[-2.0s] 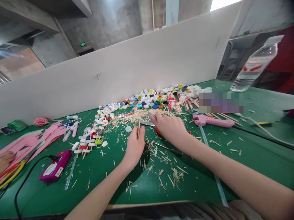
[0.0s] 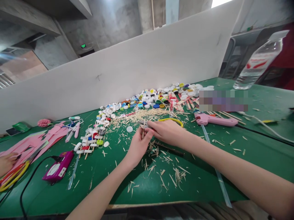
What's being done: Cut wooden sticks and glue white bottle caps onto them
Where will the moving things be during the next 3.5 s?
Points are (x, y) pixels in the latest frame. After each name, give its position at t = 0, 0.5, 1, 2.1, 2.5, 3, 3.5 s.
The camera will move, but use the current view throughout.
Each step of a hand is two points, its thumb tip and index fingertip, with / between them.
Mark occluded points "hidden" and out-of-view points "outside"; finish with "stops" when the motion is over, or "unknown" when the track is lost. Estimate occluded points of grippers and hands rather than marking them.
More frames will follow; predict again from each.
left hand: (152, 128)/(151, 132) (151, 129)/(149, 133) (150, 128)/(146, 136) (147, 126)/(146, 136) (152, 129)/(149, 135) (149, 128)/(149, 135) (148, 128)/(147, 136)
right hand: (147, 130)/(150, 129) (148, 130)/(150, 126) (147, 127)/(151, 125) (148, 125)/(154, 125) (147, 130)/(150, 127) (150, 127)/(153, 126) (149, 123)/(154, 123)

